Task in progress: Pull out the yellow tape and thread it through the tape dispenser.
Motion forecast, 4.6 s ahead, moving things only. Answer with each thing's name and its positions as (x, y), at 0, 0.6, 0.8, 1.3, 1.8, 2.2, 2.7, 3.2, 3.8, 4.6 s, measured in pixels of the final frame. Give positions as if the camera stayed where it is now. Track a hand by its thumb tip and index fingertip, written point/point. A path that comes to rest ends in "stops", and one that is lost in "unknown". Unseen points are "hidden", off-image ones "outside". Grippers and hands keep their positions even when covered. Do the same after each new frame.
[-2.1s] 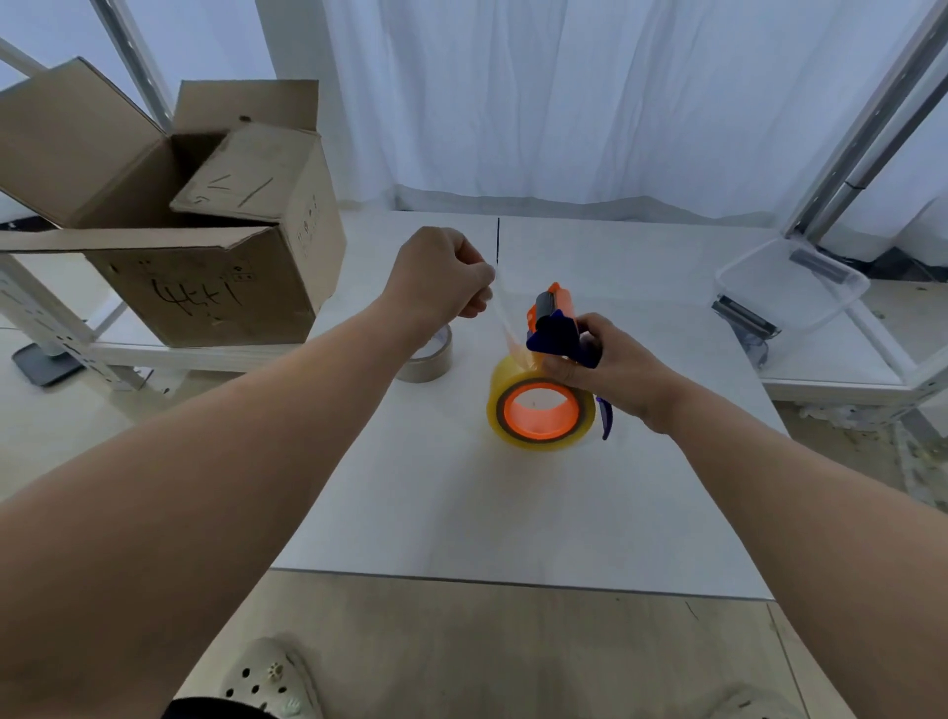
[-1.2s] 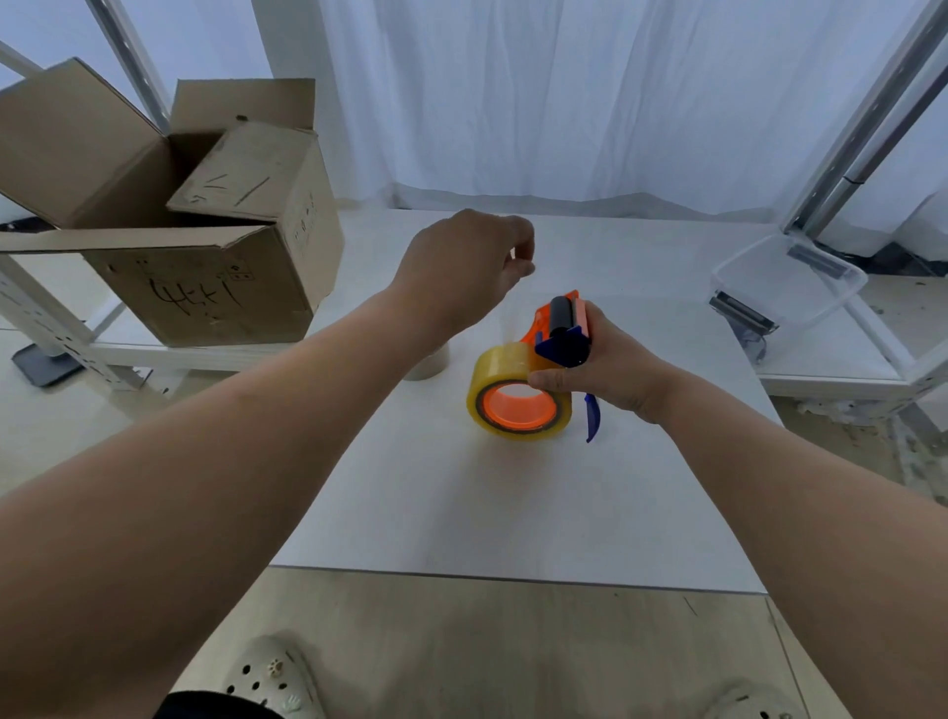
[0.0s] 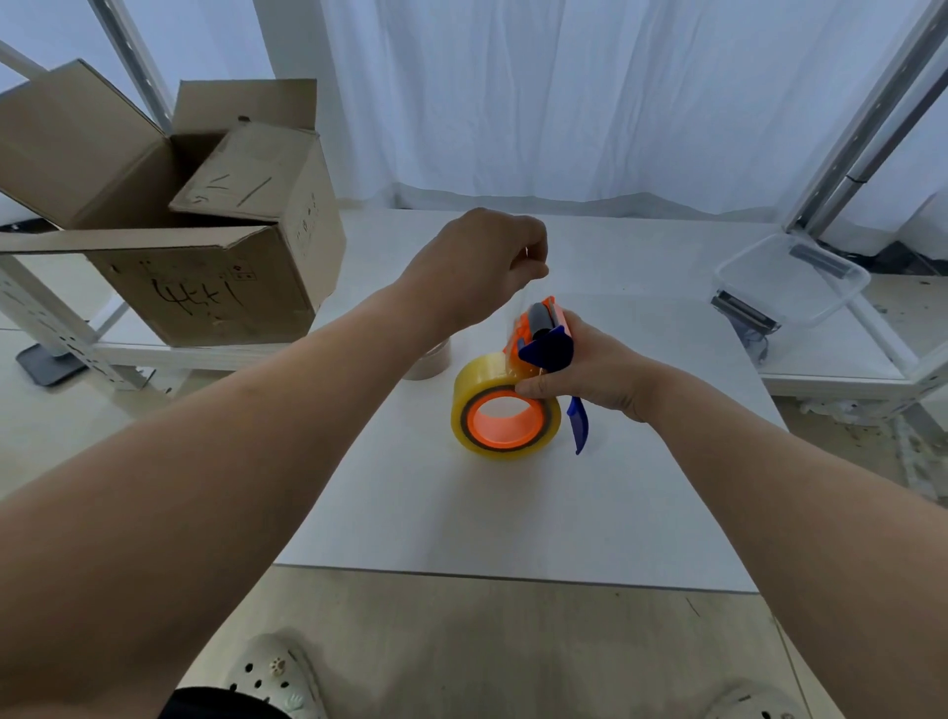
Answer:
orange and blue tape dispenser: (536, 360) (528, 360) (523, 365) (520, 366) (523, 350) (542, 344) (542, 343) (572, 306) (573, 307) (566, 349)
yellow tape roll: (505, 408) (496, 412) (495, 421) (495, 422) (501, 402) (516, 394) (507, 390) (540, 320) (547, 344) (567, 417)
left hand: (543, 259)/(534, 258) (541, 256)/(532, 259) (521, 258)/(513, 262) (507, 256)/(497, 263) (508, 242)/(504, 258) (550, 232)/(540, 244) (536, 224)/(530, 244) (511, 249)/(501, 252) (511, 224)/(505, 232) (481, 243)/(482, 262)
right hand: (513, 386)/(526, 320) (503, 391)/(509, 326) (504, 396)/(505, 326) (498, 399)/(497, 326) (496, 378)/(506, 308) (515, 365)/(533, 301) (516, 370)/(526, 302) (556, 331)/(586, 275) (542, 332)/(585, 279) (549, 342)/(541, 328)

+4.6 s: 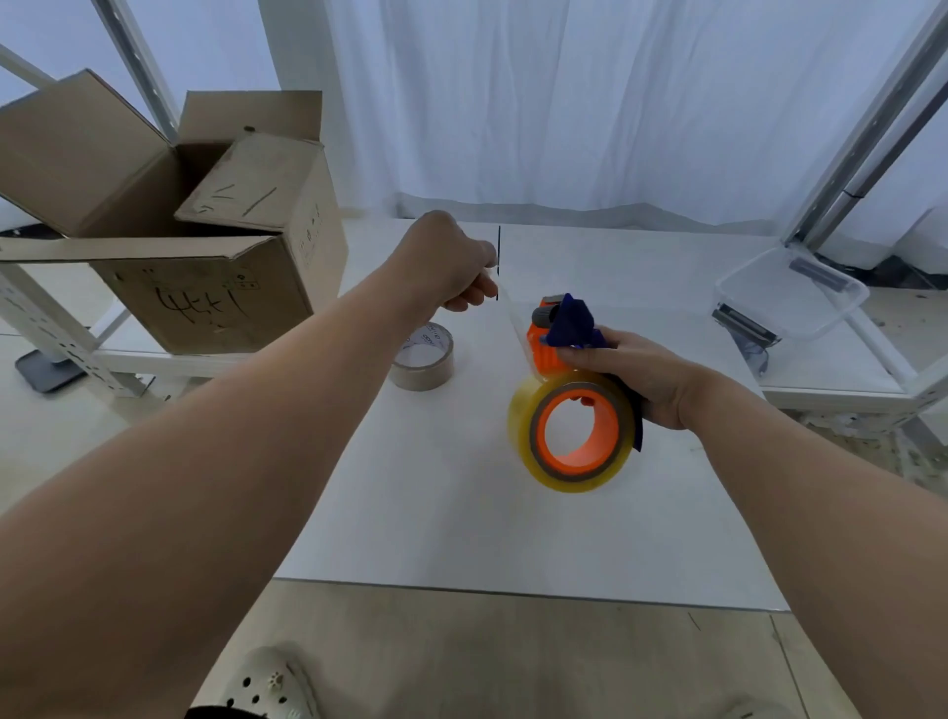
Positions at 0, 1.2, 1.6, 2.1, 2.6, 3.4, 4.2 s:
orange and blue tape dispenser: (570, 363) (562, 381) (553, 379) (551, 375) (539, 370) stops
yellow tape roll: (572, 431) (564, 451) (560, 449) (573, 440) (584, 427) (594, 429) (592, 425)
left hand: (488, 257)/(488, 277) (521, 302)/(512, 311) (525, 294)/(514, 304) (521, 299)/(516, 302) (530, 280)/(527, 284) (501, 284)/(496, 290) (493, 259)/(489, 265)
right hand: (554, 357)/(546, 341) (560, 376)/(550, 349) (555, 364)/(562, 348) (580, 351)/(560, 344) (524, 420)/(544, 324) (533, 407)/(543, 334) (536, 416)/(532, 336)

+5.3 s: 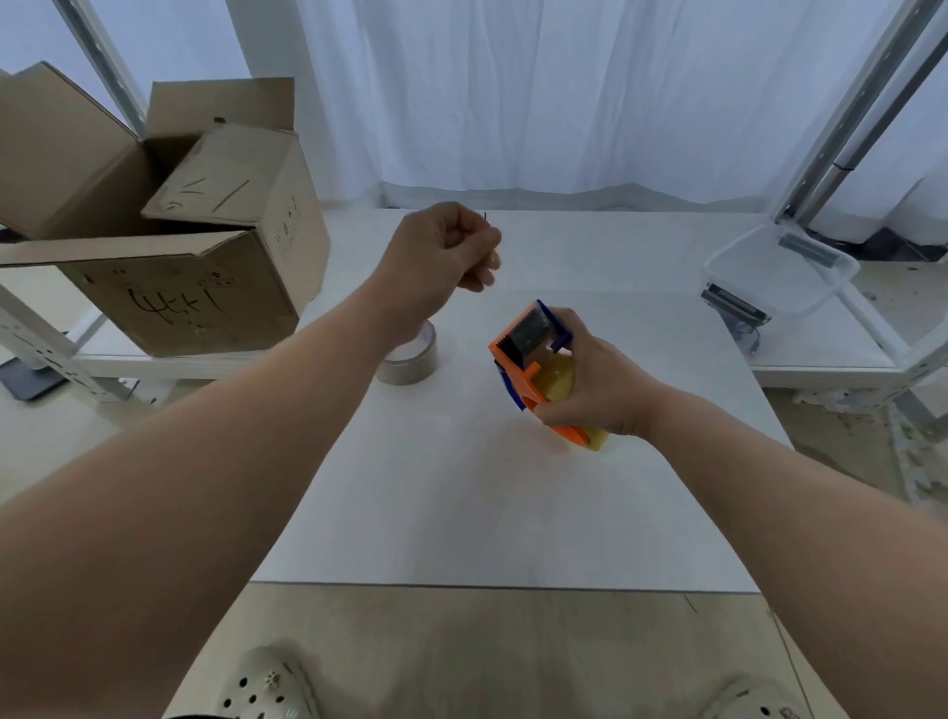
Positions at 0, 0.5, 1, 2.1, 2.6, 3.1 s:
orange and blue tape dispenser: (535, 360) (533, 372) (528, 376) (540, 355) (545, 341) (538, 338)
yellow tape roll: (567, 396) (565, 399) (565, 408) (566, 409) (531, 392) (512, 374)
left hand: (487, 240)/(488, 245) (513, 337)/(504, 345) (506, 340)/(509, 362) (523, 321)/(481, 324) (538, 357)/(495, 341) (497, 355)/(480, 344)
right hand: (533, 410)/(528, 316) (534, 421)/(521, 326) (521, 427)/(511, 332) (551, 344)/(536, 318) (569, 365)/(563, 333) (547, 352)/(557, 325)

